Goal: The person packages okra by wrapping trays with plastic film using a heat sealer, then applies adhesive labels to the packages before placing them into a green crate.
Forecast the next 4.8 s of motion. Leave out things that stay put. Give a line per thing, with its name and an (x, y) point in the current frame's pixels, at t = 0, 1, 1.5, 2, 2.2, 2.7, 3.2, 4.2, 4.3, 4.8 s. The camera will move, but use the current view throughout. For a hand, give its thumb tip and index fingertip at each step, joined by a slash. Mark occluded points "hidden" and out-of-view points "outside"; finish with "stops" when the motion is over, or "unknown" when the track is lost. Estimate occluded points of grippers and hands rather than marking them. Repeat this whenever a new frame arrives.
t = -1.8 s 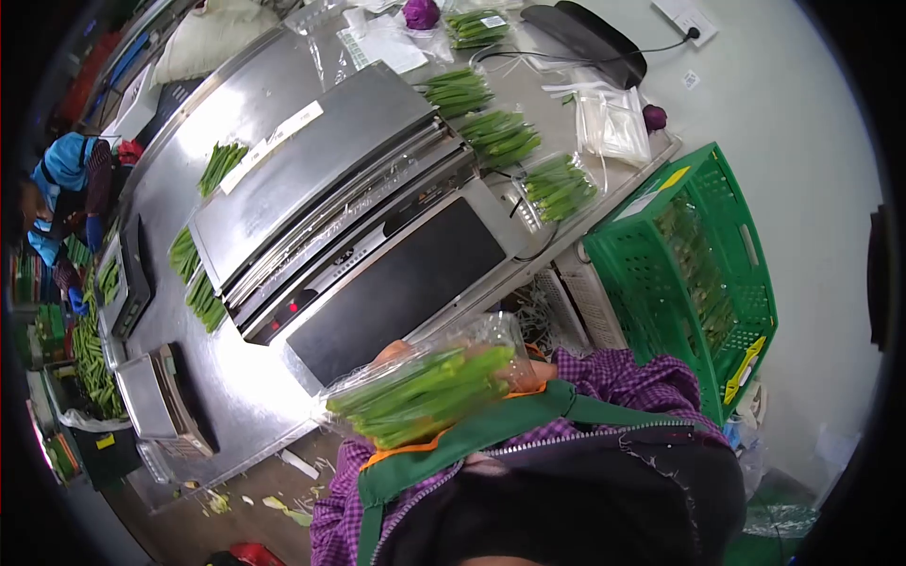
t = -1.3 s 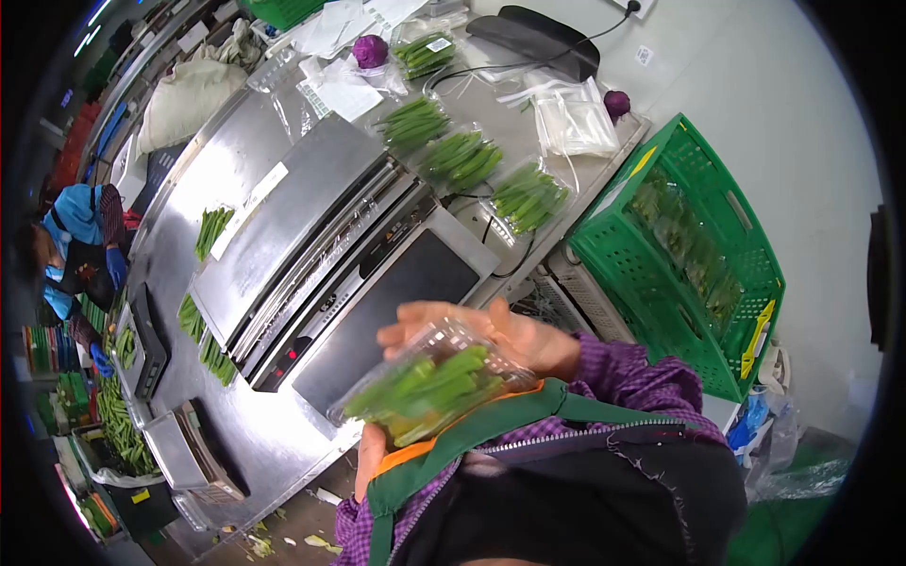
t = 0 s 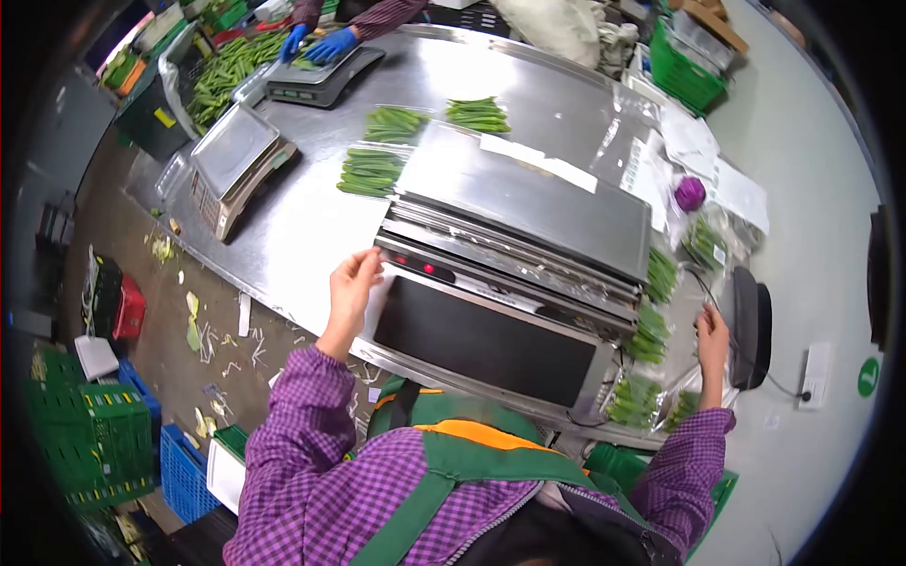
clear tray of okra: (369, 171) (332, 215) (469, 169) (541, 201) (541, 201) (541, 201) (540, 202) (480, 359) (481, 367) (456, 402)
clear plastic wrapping film: (510, 258) (510, 258) (510, 258) (510, 258) (510, 267) (513, 255) (528, 218) (512, 266) stops
left hand: (375, 258)/(380, 254) (297, 243)/(294, 231) (407, 180)/(411, 162) (457, 197)/(456, 182) (429, 232)/(417, 219) (430, 202)/(437, 211) (511, 142)/(508, 151) (423, 321)/(424, 342) (409, 316)/(412, 333) (445, 388)/(454, 399)
right hand: (701, 319)/(705, 306) (368, 195)/(371, 199) (532, 167)/(534, 161) (605, 243)/(612, 243) (595, 291)/(609, 298) (643, 260)/(633, 249) (600, 179)/(599, 177) (567, 360)/(563, 358) (585, 369)/(579, 366) (491, 441)/(476, 423)

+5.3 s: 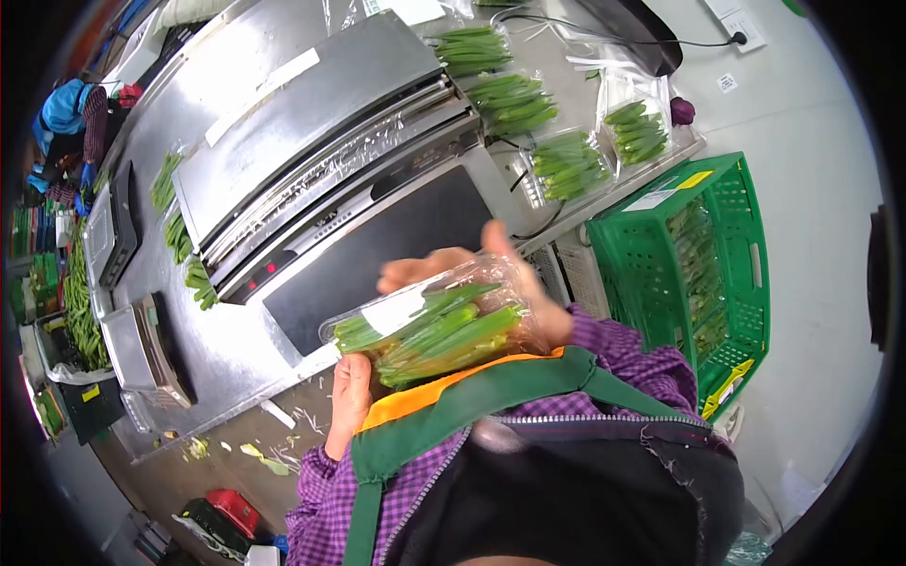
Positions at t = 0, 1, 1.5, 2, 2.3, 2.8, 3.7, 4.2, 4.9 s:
clear tray of okra: (429, 325) (589, 73) stops
clear tray of okra: (201, 283) (201, 283) (201, 283) (220, 309) (221, 351) (193, 206) (267, 128) (267, 128) (328, 229)
clear plastic wrapping film: (337, 177) (337, 177) (337, 177) (337, 177) (337, 177) (337, 177) (324, 195) (249, 85) (300, 146)
left hand: (356, 352)/(380, 347) (386, 265)/(383, 254) (192, 322)/(189, 322) (207, 343)/(203, 337) (212, 389)/(206, 381) (172, 264)/(153, 242) (227, 257)/(216, 241) (129, 125)/(139, 114) (229, 239)/(279, 234)
right hand: (477, 230)/(403, 255) (619, 49)/(624, 40) (350, 124)/(339, 123) (223, 320)/(215, 294) (239, 321)/(230, 304) (232, 164)/(226, 140) (362, 123)/(362, 120) outside (385, 156)/(396, 176)

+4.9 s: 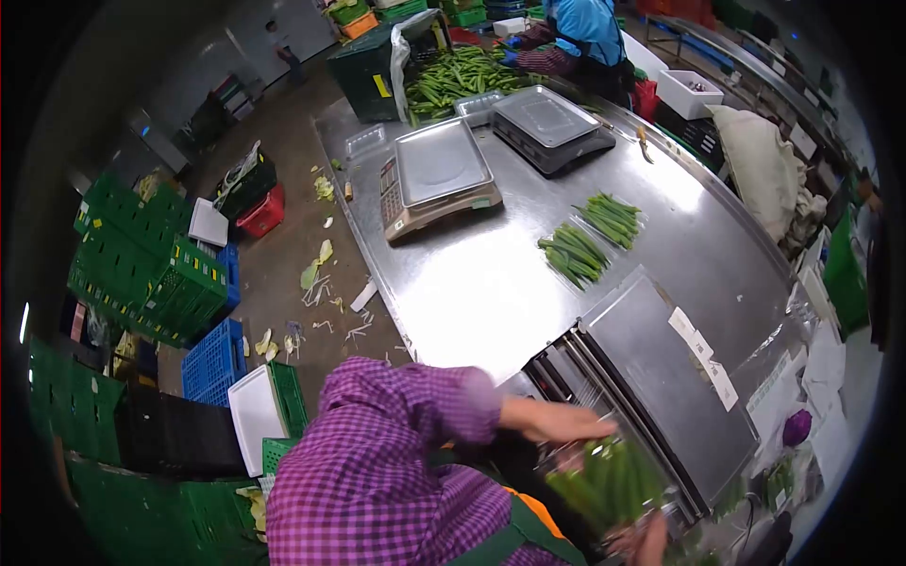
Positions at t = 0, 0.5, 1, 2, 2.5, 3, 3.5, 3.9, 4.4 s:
clear tray of okra: (606, 484) (547, 497) (511, 514) (566, 535) (747, 537) (737, 533) stops
clear tray of okra: (573, 255) (573, 255) (573, 255) (573, 255) (573, 255) (573, 255) (573, 255) (552, 260) (489, 276)
clear plastic wrapping film: (666, 409) (630, 437) stops
left hand: (616, 425)/(608, 450) (526, 451)/(508, 464) (481, 459)/(473, 466) (564, 489)/(555, 491) (605, 528)/(608, 516) (593, 439)/(595, 429) (532, 231)/(527, 225) (506, 255)/(507, 253) (440, 288)/(447, 270)
right hand: (654, 512)/(637, 512) (591, 534)/(577, 538) (552, 565)/(547, 563) outside outside/(758, 562) (744, 544)/(752, 541) (727, 402)/(723, 393) (578, 260)/(585, 264) (537, 270)/(539, 279)

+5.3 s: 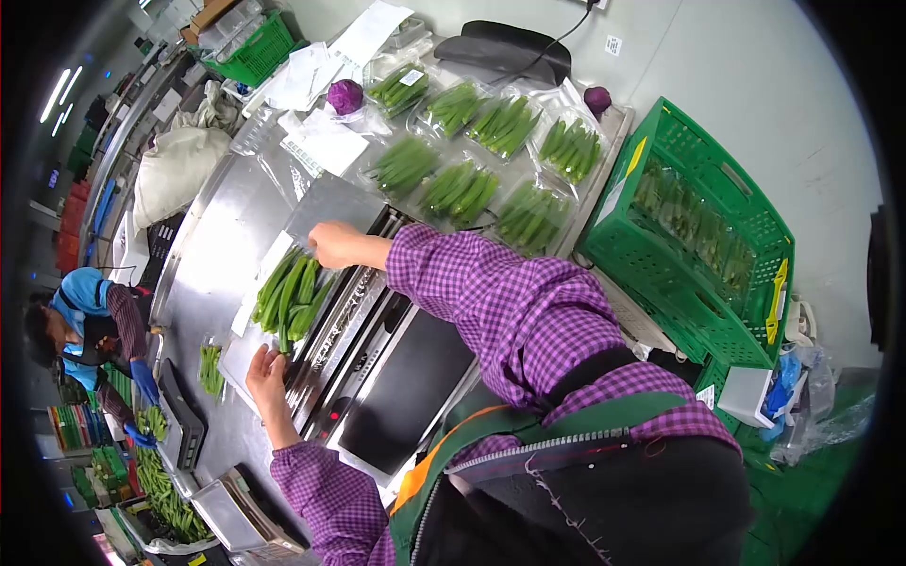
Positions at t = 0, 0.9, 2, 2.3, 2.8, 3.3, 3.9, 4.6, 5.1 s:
clear tray of okra: (290, 296) (289, 310) (289, 310) (289, 310) (289, 310) (287, 308) (397, 380) (444, 399) (476, 411)
clear plastic wrapping film: (347, 311) (347, 311) (338, 343) (351, 337) (353, 360) (316, 304) (369, 355) (352, 327) (352, 327)
left hand: (278, 357)/(264, 345) (272, 362)/(266, 354) (290, 426)/(280, 430) (295, 402)/(289, 405) (292, 442)/(296, 423) (231, 315)/(231, 314) (332, 409)/(357, 406) (373, 459)/(386, 461) (446, 429)/(446, 410)
right hand: (321, 256)/(314, 248) (420, 355)/(408, 351) (372, 288)/(377, 274) (373, 268)/(380, 250) (333, 290)/(326, 298) (267, 253)/(257, 246) (379, 330)/(398, 341) (476, 306)/(477, 312) (528, 401)/(505, 402)

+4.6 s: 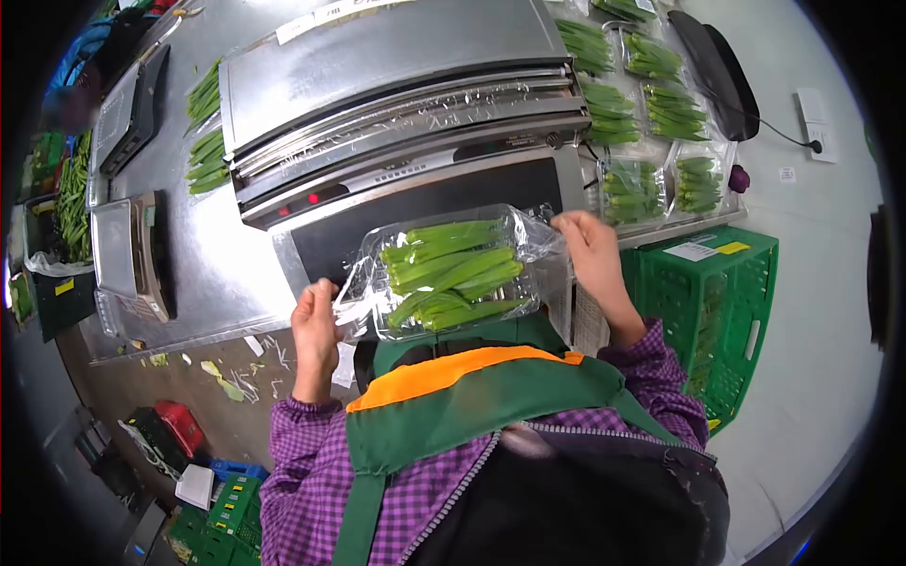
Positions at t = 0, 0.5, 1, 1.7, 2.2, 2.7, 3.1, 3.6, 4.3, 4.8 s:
clear tray of okra: (450, 273) (466, 308) (527, 320) (626, 174) (671, 108) hidden hidden hidden (676, 113) (676, 113)
clear tray of okra: (208, 161) (208, 161) (208, 161) (208, 161) (208, 161) (224, 158) (217, 196) (249, 86) (382, 34) (382, 34)
clear plastic wrapping film: (403, 120) (403, 120) (403, 120) (403, 120) (403, 120) (403, 120) (403, 120) (403, 120) (404, 128) (389, 77)
left hand: (324, 281)/(335, 293) (432, 306)/(442, 284) (450, 341)/(462, 328) (518, 264)/(510, 232) (304, 239)/(305, 224) (178, 189)/(171, 189) (202, 245)/(193, 239) (195, 158)/(188, 137) (290, 163)/(272, 165) (175, 119)/(195, 138)
right hand: (567, 222)/(557, 226) (546, 350)/(507, 325) (664, 282)/(597, 270) (697, 185)/(684, 176) (669, 144)/(671, 131) (182, 153)/(192, 144) (226, 165)/(234, 163) (306, 27)/(308, 18) (506, 97)/(530, 94) outside

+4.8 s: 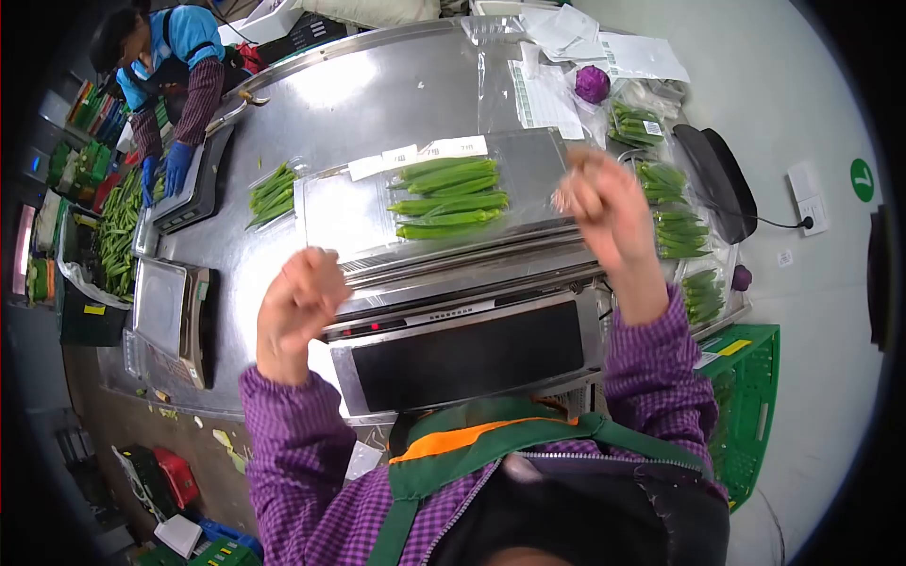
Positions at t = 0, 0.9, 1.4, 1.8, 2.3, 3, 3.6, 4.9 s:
clear tray of okra: (447, 197) (487, 340) (478, 378) (478, 412) (533, 457) (332, 421) (285, 374) (409, 516)
clear tray of okra: (644, 312) (644, 312) (644, 312) (644, 312) (644, 312) (645, 312) (655, 334) (548, 407)
clear plastic wrapping film: (453, 241) (470, 298) (464, 272) stops
left hand: (295, 259)/(315, 281) (398, 316)/(419, 327) (392, 383)/(408, 392) (431, 430)/(434, 426) (437, 466)/(449, 445) (294, 461)/(307, 441) (258, 390)/(247, 388) (522, 508)/(523, 502)
right hand: (595, 168)/(566, 154) (535, 299)/(531, 321) (550, 340)/(547, 339) (517, 406)/(510, 399) (588, 433)/(542, 442) (654, 332)/(648, 338) (666, 351)/(669, 348) (538, 529)/(536, 523)

